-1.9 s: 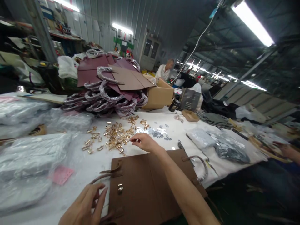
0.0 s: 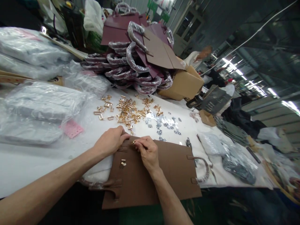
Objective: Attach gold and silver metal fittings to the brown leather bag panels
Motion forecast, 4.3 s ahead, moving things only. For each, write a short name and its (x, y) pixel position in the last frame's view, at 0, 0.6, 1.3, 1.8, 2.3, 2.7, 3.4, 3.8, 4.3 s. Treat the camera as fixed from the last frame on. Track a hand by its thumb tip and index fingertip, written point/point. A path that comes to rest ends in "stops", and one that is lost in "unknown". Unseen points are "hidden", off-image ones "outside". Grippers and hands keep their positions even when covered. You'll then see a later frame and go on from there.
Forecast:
gold metal loop fitting: (134, 142) (130, 143) (124, 143) (122, 142) (124, 143) (128, 144) (126, 145) hidden hidden
left hand: (128, 134)/(124, 137) (128, 135)/(124, 137) (126, 134)/(123, 137) (126, 135)/(122, 138) (122, 143)/(125, 140) (122, 143)/(128, 141) (125, 146)/(126, 148) (125, 144)/(123, 148) (130, 141)/(129, 142)
right hand: (136, 143)/(134, 142) (134, 144)/(130, 142) (130, 144)/(124, 144) (127, 144)/(121, 143) (130, 146)/(124, 141) (131, 147)/(124, 146) (132, 147)/(129, 152) (131, 147)/(128, 152) (130, 145)/(128, 149)

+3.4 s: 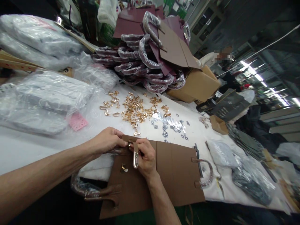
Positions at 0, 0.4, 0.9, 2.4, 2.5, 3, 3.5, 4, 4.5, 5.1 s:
brown leather bag panel with handles: (156, 175) (156, 174) (155, 176) (158, 169) (158, 169) (158, 170) (156, 172) (159, 170) stops
gold metal loop fitting: (130, 145) hidden hidden (126, 147) (126, 147) (123, 146) (126, 145) (129, 144) (127, 145) (126, 145)
left hand: (128, 146)/(129, 147) (128, 143)/(126, 147) (134, 141)/(133, 141) (134, 135)/(129, 134) (134, 135)/(129, 134) (134, 136)/(131, 136) (130, 139)/(126, 138) (132, 140)/(131, 139) stops
right hand: (135, 147)/(132, 153) (135, 147)/(131, 152) (134, 145)/(131, 149) (134, 146)/(130, 145) (133, 147)/(129, 145) (131, 147)/(124, 145) (133, 145)/(130, 144) (137, 145)/(135, 144) (135, 145)/(132, 145) (134, 146)/(131, 145)

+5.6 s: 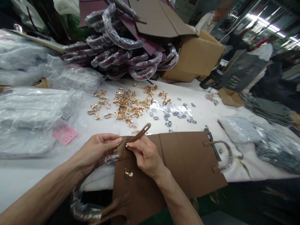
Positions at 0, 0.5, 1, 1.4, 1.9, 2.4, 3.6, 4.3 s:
brown leather bag panel with handles: (165, 172) (166, 173) (154, 169) (155, 175) (151, 162) (147, 166) (145, 174) (144, 171)
gold metal loop fitting: (127, 146) (125, 146) (117, 143) (117, 143) (122, 125) (121, 127) (118, 128) (121, 128)
gold metal loop fitting: hidden hidden hidden (127, 128) (152, 120) (114, 172) (104, 184) (107, 185)
left hand: (126, 141)/(125, 141) (126, 142)/(125, 140) (109, 135)/(110, 134) (109, 141)/(112, 139) (113, 120)/(115, 114) (103, 184)/(106, 173) (96, 187)/(90, 184) (101, 194)/(97, 176)
right hand: (132, 148)/(127, 149) (130, 149)/(123, 146) (148, 128)/(143, 126) (129, 130)/(128, 131) (152, 125)/(148, 117) (122, 179)/(113, 177) (114, 184)/(105, 183) (117, 185)/(108, 184)

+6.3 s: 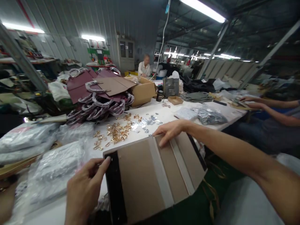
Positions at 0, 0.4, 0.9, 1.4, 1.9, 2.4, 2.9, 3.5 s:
brown leather bag panel with handles: (157, 175) (147, 166) (146, 169) (145, 166) (141, 165) (135, 170) (132, 170) (132, 171)
square silver backing plate: hidden hidden hidden (138, 132) (125, 146) (119, 156) (118, 158) (117, 159)
left hand: (109, 159)/(108, 162) (114, 146)/(112, 152) (116, 147)/(111, 146) (120, 171)/(112, 164) (121, 163)/(116, 154) (121, 165)/(117, 154) stops
right hand: (164, 149)/(158, 146) (149, 151)/(148, 148) (147, 153)/(146, 148) (139, 132)/(137, 130) (126, 144)/(126, 146) (120, 156)/(120, 156) (118, 156)/(118, 157) (118, 157)/(117, 158)

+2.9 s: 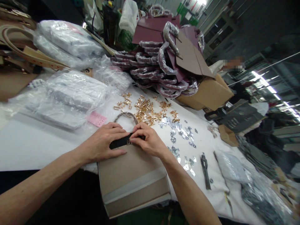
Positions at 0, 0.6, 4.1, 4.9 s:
brown leather bag panel with handles: (134, 174) (133, 174) (151, 165) (138, 174)
left hand: (125, 151)/(131, 135) (125, 151)/(131, 135) (151, 144)/(143, 136) (149, 137)/(143, 132)
right hand: (131, 140)/(130, 141) (130, 140)/(129, 140) (184, 132)/(188, 126) (186, 124)/(184, 125)

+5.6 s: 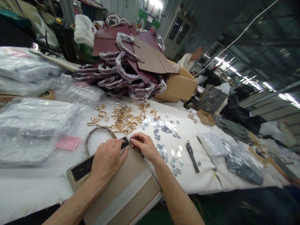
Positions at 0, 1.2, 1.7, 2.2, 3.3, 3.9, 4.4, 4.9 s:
brown leather bag panel with handles: (120, 186) (120, 186) (119, 186) (128, 175) (115, 193) (114, 195) (111, 193) (107, 196)
small silver backing plate: (130, 139) (124, 143) (124, 144) (125, 145) (122, 147) (121, 149) (119, 150) (117, 152)
small silver backing plate: hidden hidden hidden hidden (154, 124) (142, 132) (123, 144) (82, 177)
left hand: (127, 147)/(123, 144) (130, 150)/(122, 144) (128, 149)/(122, 142) (129, 151)/(123, 145) (81, 184)/(78, 171) (81, 180)/(79, 182) (89, 182)/(83, 173) (89, 181)/(81, 168)
right hand: (131, 140)/(131, 139) (126, 144)/(125, 143) (123, 145)/(125, 142) (158, 124)/(156, 123) (152, 125)/(152, 122) (158, 125)/(157, 122) (122, 147)/(124, 142) (83, 177)/(81, 179)

